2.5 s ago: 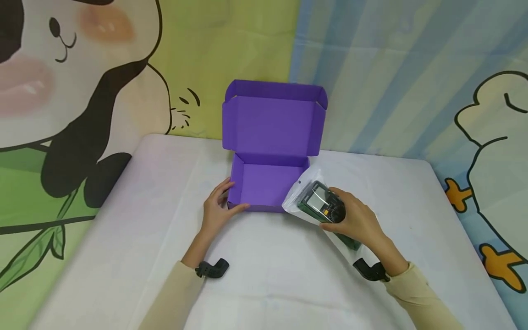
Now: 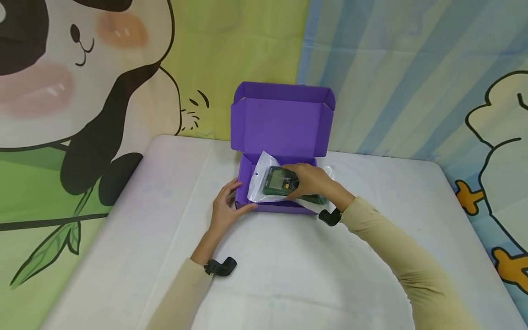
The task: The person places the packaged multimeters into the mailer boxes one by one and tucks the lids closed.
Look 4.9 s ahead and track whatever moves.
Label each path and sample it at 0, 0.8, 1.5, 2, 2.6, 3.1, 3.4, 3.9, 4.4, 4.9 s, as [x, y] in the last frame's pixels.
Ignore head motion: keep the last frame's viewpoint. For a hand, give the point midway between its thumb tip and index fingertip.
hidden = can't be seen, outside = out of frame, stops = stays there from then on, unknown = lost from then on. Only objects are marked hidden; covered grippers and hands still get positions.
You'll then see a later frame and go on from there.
green multimeter in plastic bag: [291, 184] [278, 184] [275, 185] [275, 185] [275, 186] [275, 186] stops
left hand: [246, 195] [245, 195] [246, 195] [246, 195] [246, 196] [243, 192] [242, 189] [241, 183] [235, 161] [236, 140]
right hand: [283, 184] [266, 183] [264, 185] [264, 186] [265, 184] [270, 179] [282, 173] [304, 167] [326, 162] [329, 147]

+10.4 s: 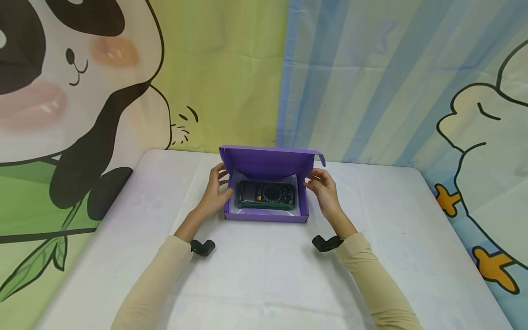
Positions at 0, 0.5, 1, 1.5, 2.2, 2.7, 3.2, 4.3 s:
left hand: [226, 176] [226, 178] [225, 165] [222, 161] [220, 161] [219, 168] [218, 174] [218, 187]
right hand: [308, 176] [309, 178] [319, 170] [316, 168] [315, 167] [316, 172] [315, 177] [314, 190]

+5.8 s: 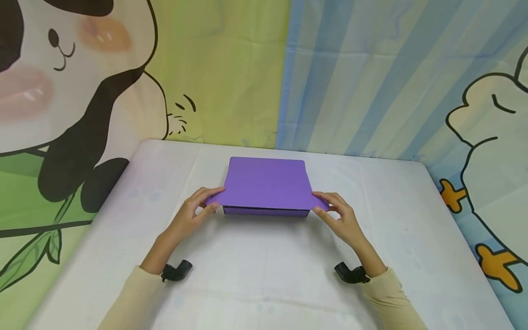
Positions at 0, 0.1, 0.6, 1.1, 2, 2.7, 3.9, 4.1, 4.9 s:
left hand: [218, 198] [218, 200] [219, 206] [220, 211] [221, 217] [223, 219] stops
right hand: [314, 203] [314, 204] [312, 211] [311, 215] [309, 219] stops

